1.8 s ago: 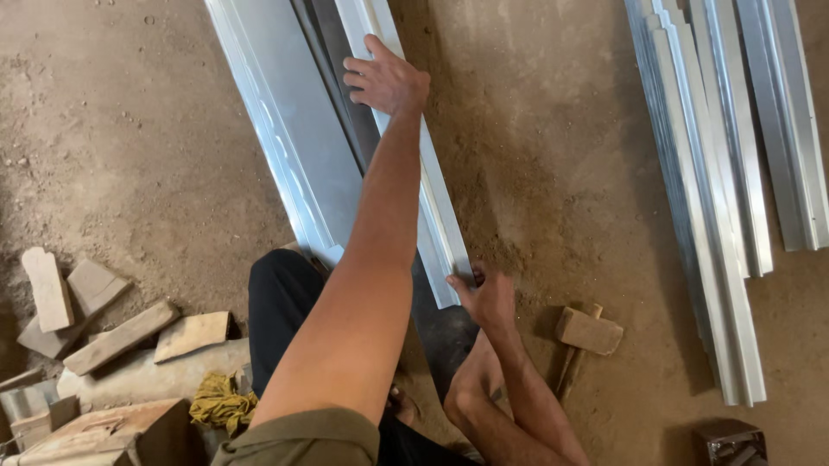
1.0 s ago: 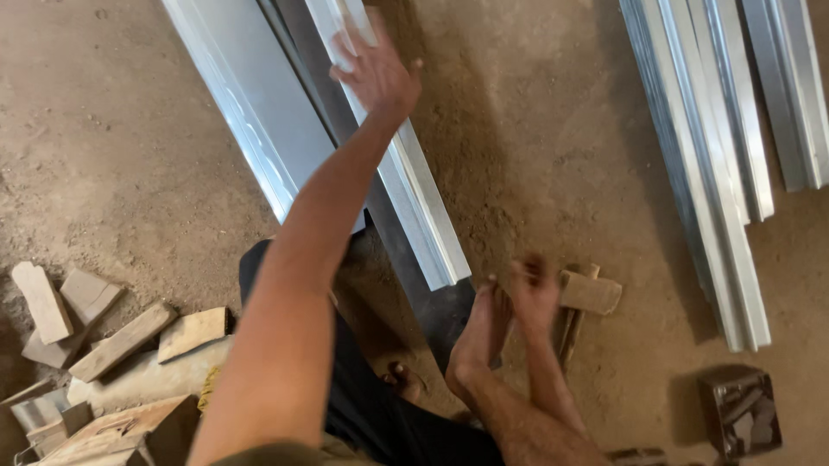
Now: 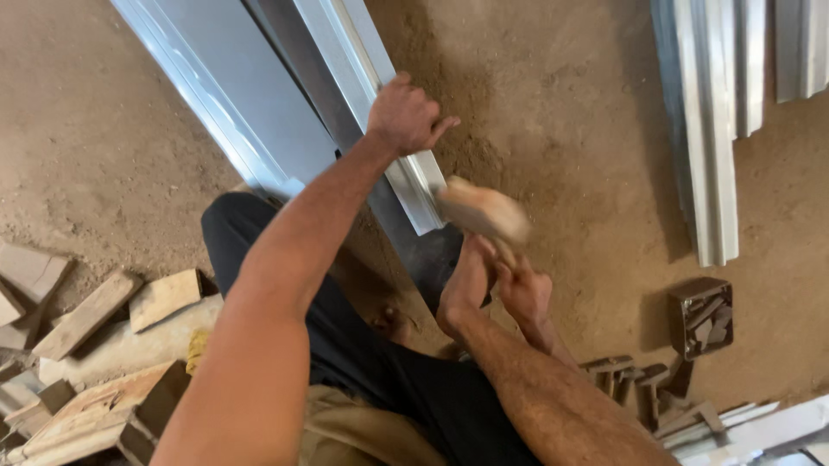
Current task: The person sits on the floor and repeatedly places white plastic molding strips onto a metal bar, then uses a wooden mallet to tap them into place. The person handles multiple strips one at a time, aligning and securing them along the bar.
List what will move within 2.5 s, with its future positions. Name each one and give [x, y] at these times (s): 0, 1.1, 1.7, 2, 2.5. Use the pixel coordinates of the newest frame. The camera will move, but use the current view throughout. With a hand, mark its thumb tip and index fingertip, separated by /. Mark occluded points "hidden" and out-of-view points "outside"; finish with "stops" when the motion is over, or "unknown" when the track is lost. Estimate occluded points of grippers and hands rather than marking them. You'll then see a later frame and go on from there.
wooden mallet: [490, 224] outside outside outside outside
silvery-white ribbed molding strip: [361, 71] outside outside outside outside
left hand: [456, 124]/[408, 138] outside outside outside outside
right hand: [505, 247]/[503, 257] outside outside outside outside

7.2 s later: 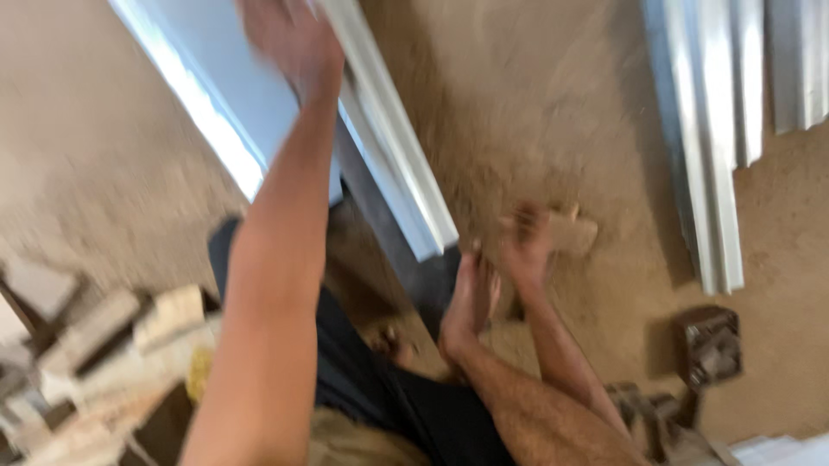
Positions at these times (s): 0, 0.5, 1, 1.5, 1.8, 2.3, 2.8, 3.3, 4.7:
silvery-white ribbed molding strip: [367, 91] outside [645, 139] [683, 146] [693, 136] [675, 117] [712, 117] stops
silvery-white ribbed molding strip: [747, 52] [747, 52] [747, 52] [747, 52] [747, 52] [747, 52] outside outside outside
left hand: outside [298, 2]/[245, 20] [301, 11]/[245, 27] [297, 16]/[241, 31] [297, 14]/[238, 30] [284, 25]/[222, 36] [289, 28]/[227, 38] [312, 16]/[245, 23] outside
right hand: [495, 222]/[511, 204] [477, 141]/[492, 114] [658, 276]/[695, 257] [715, 257]/[732, 231] [711, 253]/[724, 229] [701, 249]/[734, 223] [767, 141]/[765, 142] [821, 150]/[810, 154] [400, 208]/[435, 161]

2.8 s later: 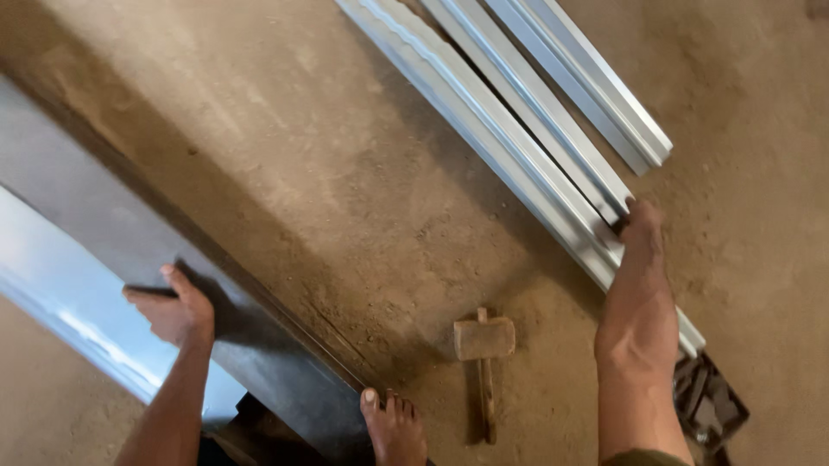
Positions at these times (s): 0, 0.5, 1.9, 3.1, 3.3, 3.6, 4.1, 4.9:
wooden mallet: [484, 352] [484, 352] [484, 352] [496, 351] [488, 365] [582, 453] outside [470, 327]
silvery-white ribbed molding strip: [534, 104] [540, 87] [151, 257] [229, 318] [231, 317] [234, 321] [243, 325] [168, 266]
left hand: [167, 265]/[118, 290] [175, 256]/[122, 280] [186, 201]/[86, 210] [347, 321]/[312, 344] [347, 311]/[317, 339] [350, 308]/[321, 333] [351, 310]/[328, 330] [252, 230]/[214, 215]
right hand: [628, 189]/[629, 189] [669, 189]/[663, 195] [304, 386]/[327, 326] [501, 406]/[511, 407] [498, 427]/[504, 421] [414, 410]/[421, 404] [397, 399]/[408, 400] [478, 369]/[476, 386]

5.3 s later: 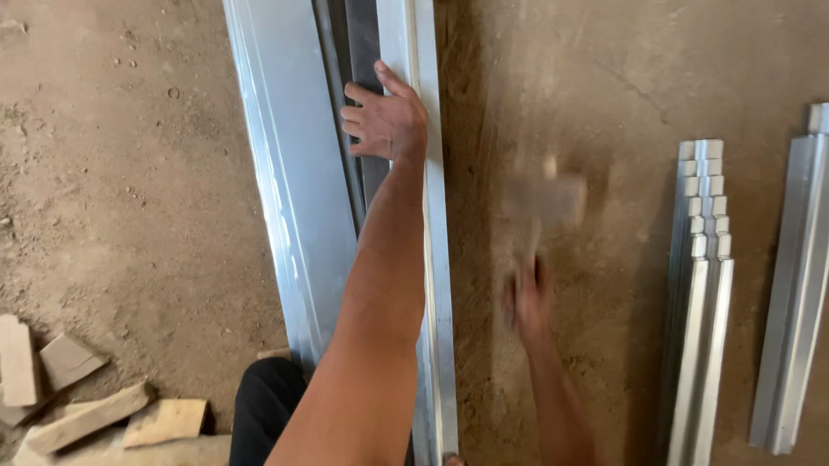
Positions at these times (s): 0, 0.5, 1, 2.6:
wooden mallet: [543, 210] outside [595, 33] [539, 194]
silvery-white ribbed molding strip: [425, 220] [419, 194] [420, 187] [435, 202]
left hand: [379, 67]/[346, 89] [383, 85]/[351, 111] [384, 84]/[355, 111] [379, 87]/[348, 101]
right hand: [530, 254]/[513, 252] [540, 55]/[516, 76] [538, 99]/[515, 120] [532, 254]/[522, 272]

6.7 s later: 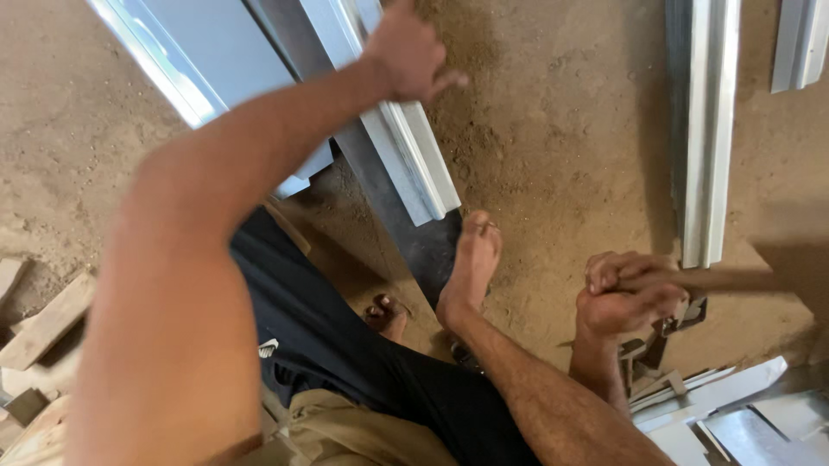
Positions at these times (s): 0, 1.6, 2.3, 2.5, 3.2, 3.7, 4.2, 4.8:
wooden mallet: [793, 278] [559, 202] [559, 202] [559, 202] [559, 202] [558, 204] [593, 255] [579, 211]
silvery-white ribbed molding strip: [367, 58] outside outside outside [340, 5] [353, 39] [358, 49] [365, 42]
right hand: [478, 227]/[467, 239] [396, 162]/[428, 100] [428, 140]/[431, 132] [434, 153]/[436, 145] [474, 170]/[476, 161] [529, 263]/[532, 261] [512, 216]/[506, 221] [543, 251]/[536, 255]

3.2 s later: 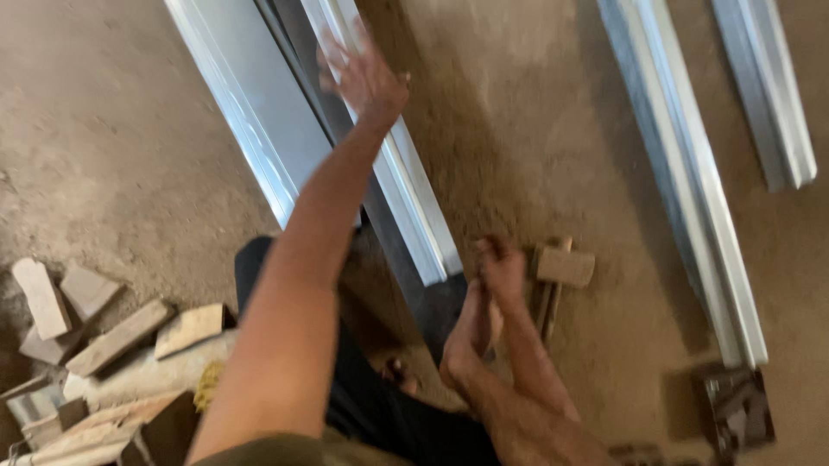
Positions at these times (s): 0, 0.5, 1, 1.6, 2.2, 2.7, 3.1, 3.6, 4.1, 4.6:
wooden mallet: [562, 277] [566, 284] [570, 302] [576, 282] [478, 82] outside outside outside outside outside
silvery-white ribbed molding strip: [381, 123] [388, 144] [392, 152] [397, 147] [378, 102] [348, 48] [348, 48] [346, 44] [345, 38] [340, 19]
left hand: [406, 79]/[364, 26] [465, 189]/[426, 204] [461, 189]/[429, 201] [454, 191]/[438, 200] outside outside/[274, 13] outside/[280, 21] outside/[279, 17] outside/[279, 17] outside/[275, 9]
right hand: [484, 247]/[487, 241] [546, 347]/[549, 346] [507, 277]/[505, 285] [551, 327]/[546, 332] [490, 143]/[487, 162] outside outside outside outside outside

